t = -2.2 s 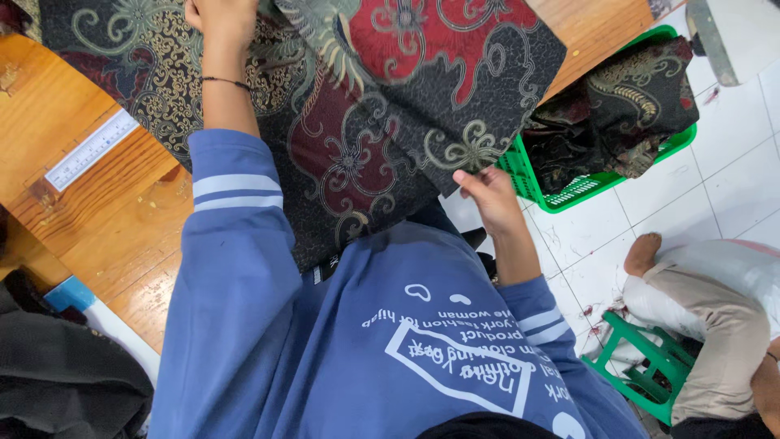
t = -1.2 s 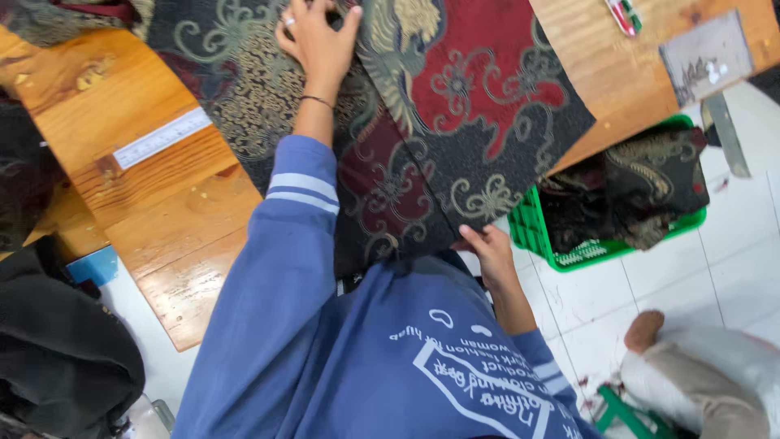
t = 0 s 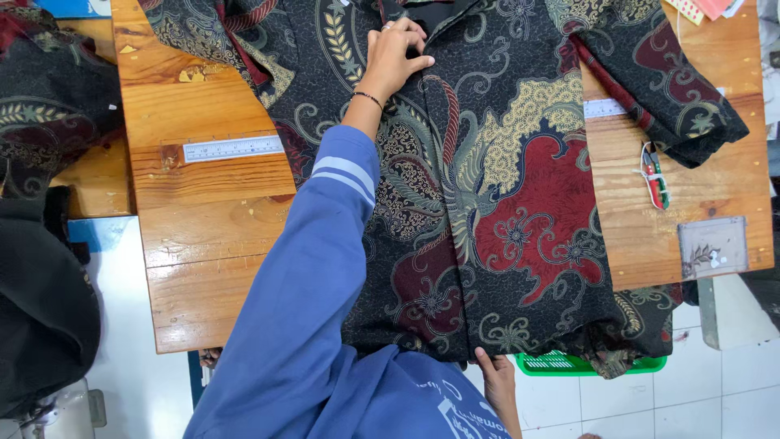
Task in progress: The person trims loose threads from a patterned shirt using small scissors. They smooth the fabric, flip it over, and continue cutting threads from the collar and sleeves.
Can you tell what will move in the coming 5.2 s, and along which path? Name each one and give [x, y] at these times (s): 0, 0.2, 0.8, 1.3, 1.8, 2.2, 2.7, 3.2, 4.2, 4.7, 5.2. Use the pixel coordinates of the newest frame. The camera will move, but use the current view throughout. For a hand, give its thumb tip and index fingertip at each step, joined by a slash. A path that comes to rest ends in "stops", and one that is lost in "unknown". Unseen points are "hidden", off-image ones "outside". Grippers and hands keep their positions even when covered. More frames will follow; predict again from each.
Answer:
dark batik long-sleeved shirt: [439, 165] [438, 164] [440, 161] [423, 186] [362, 212] [373, 207] [356, 207] [360, 197] [364, 197] [347, 140] [335, 165]
left hand: [442, 58]/[426, 54] [440, 58]/[425, 54] [440, 57]/[439, 43] [468, 181]/[422, 116] [393, 269]/[352, 210] [410, 258]/[370, 197] [369, 219]/[363, 190] [367, 119]/[355, 108] [253, 241]/[210, 223] [236, 137]/[164, 111] [332, 137]/[302, 91]
right hand: [478, 344]/[473, 343] [478, 343]/[474, 343] [477, 342]/[471, 345] [429, 335]/[432, 328] [477, 173]/[475, 171] [510, 162]/[515, 153] [385, 224]/[390, 185] [350, 243]/[360, 199] [349, 176]/[357, 135] [316, 82]/[328, 35] [317, 79]/[318, 60]

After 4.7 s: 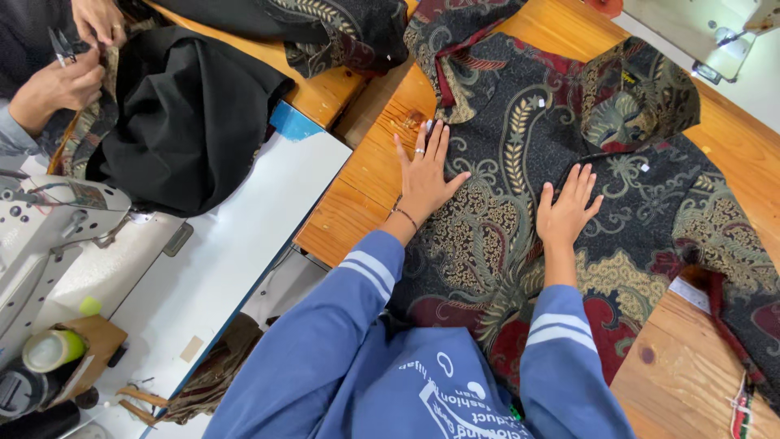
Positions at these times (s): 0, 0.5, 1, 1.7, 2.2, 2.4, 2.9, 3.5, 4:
dark batik long-sleeved shirt: [542, 232] [521, 241] [539, 250] [497, 295] [518, 301] [533, 299] [517, 296] [527, 297] [530, 283]
left hand: [471, 172]/[446, 124] [534, 223]/[549, 183] [556, 263]/[567, 217] [518, 356]/[525, 312] [536, 272]/[536, 265] [589, 216]/[591, 226] [590, 165]/[594, 196] [522, 208]/[534, 199] [558, 239]/[571, 225]
right hand: [548, 179]/[581, 158] [569, 186]/[572, 172] [609, 269]/[667, 277] [445, 395]/[438, 381] [572, 258]/[571, 260] [593, 277]/[580, 273] [657, 239]/[654, 259] [599, 286]/[602, 260] [546, 236]/[546, 225]

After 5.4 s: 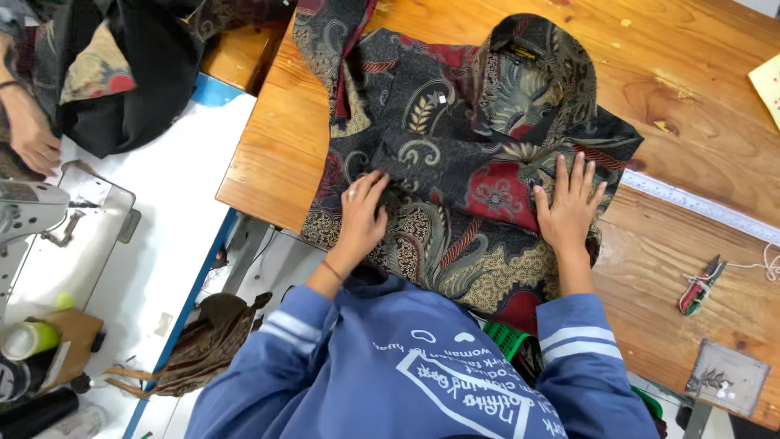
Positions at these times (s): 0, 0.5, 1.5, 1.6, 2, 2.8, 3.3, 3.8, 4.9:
left hand: [386, 211]/[391, 187] [454, 188]/[449, 159] [315, 234]/[319, 221] [324, 251]/[334, 235] [335, 249]/[340, 235] [337, 249]/[343, 230] [314, 241]/[334, 225] [324, 225]/[324, 228] [325, 215]/[320, 223]
right hand: [537, 189]/[563, 158] [542, 190]/[565, 159] [546, 198]/[568, 173] [589, 197]/[597, 183] [612, 213]/[610, 223] [725, 236]/[722, 226] [607, 244]/[597, 237] [551, 181]/[585, 154] [447, 216]/[450, 185]

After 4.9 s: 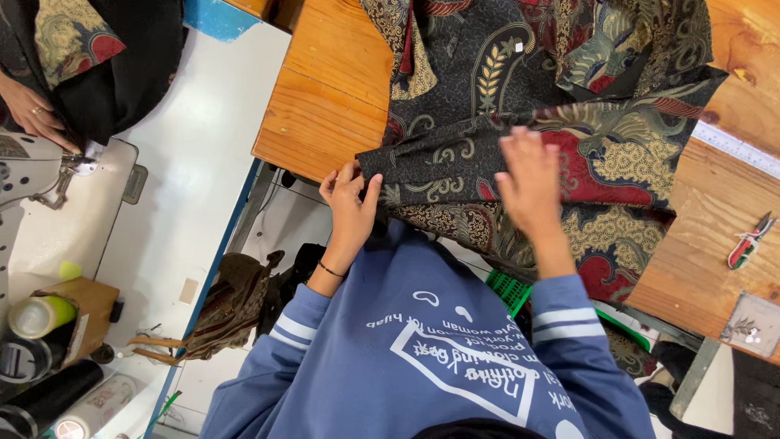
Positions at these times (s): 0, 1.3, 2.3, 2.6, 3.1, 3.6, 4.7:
dark batik long-sleeved shirt: [530, 140] [583, 131] [584, 124] [610, 134] [611, 154] [604, 151] [614, 139]
red and green thread snips on a string: [750, 243] [735, 204] [638, 204] [676, 220] [697, 260] [700, 266] [613, 267]
left hand: [381, 178]/[371, 187] [510, 215]/[484, 226] [525, 222]/[507, 220] [590, 258]/[576, 252] [608, 281]/[590, 269] [607, 263]/[585, 258] [568, 232]/[562, 224]
right hand: [509, 179]/[517, 144] [734, 213]/[730, 207] [645, 205]/[650, 195] [687, 223]/[684, 219] [695, 264]/[694, 262] [679, 265]/[702, 251] [592, 279]/[613, 266]

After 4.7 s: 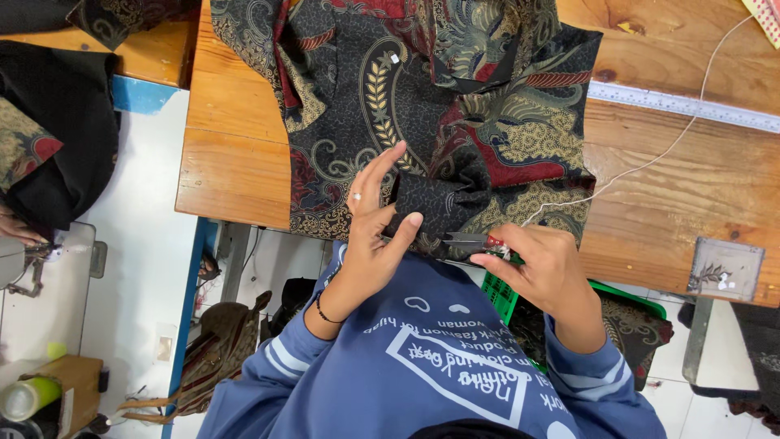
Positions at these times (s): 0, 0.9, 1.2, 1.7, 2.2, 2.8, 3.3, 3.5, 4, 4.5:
dark batik long-sleeved shirt: [439, 122] [430, 121] [429, 124] [431, 127] [432, 139] [444, 136] [444, 135] [447, 131] [432, 138] [429, 152]
red and green thread snips on a string: [485, 243] [487, 226] [475, 237] [481, 249] [597, 221] [696, 198] stops
left hand: [420, 218]/[423, 211] [415, 212]/[420, 213] [410, 211]/[421, 207] [418, 208]/[420, 217] [285, 205]/[286, 199] [294, 200]/[270, 197] outside outside [188, 59]/[194, 32] [345, 61]/[363, 41]
right hand: [477, 258]/[496, 241] [473, 234]/[490, 228] [466, 249]/[488, 238] [458, 237]/[468, 224] outside [527, 109]/[562, 67] [410, 154]/[415, 128] [356, 74]/[367, 23] [340, 67]/[354, 10] [452, 254]/[453, 244]

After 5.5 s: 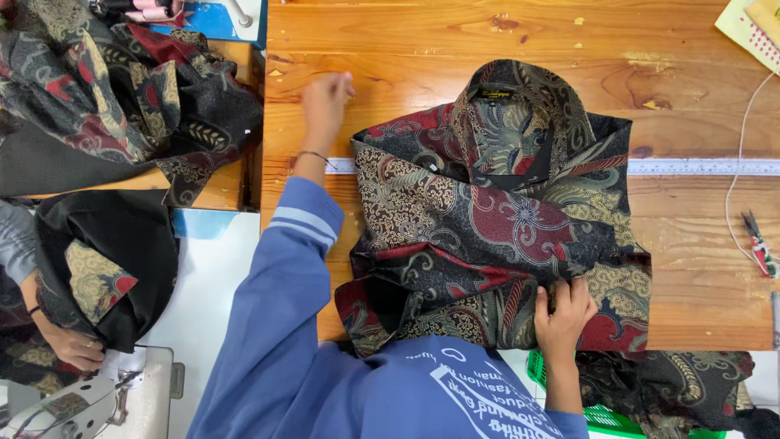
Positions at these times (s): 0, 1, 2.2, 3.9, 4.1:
dark batik long-sleeved shirt: [494, 226] [478, 230] [471, 231] [467, 239] [476, 242]
left hand: [351, 69]/[352, 89] [387, 266]/[389, 226] [406, 178]/[383, 135] [399, 184]/[376, 139] [421, 208]/[410, 167]
right hand: [540, 290]/[556, 279] [540, 276]/[565, 255] [571, 323]/[584, 305] unknown

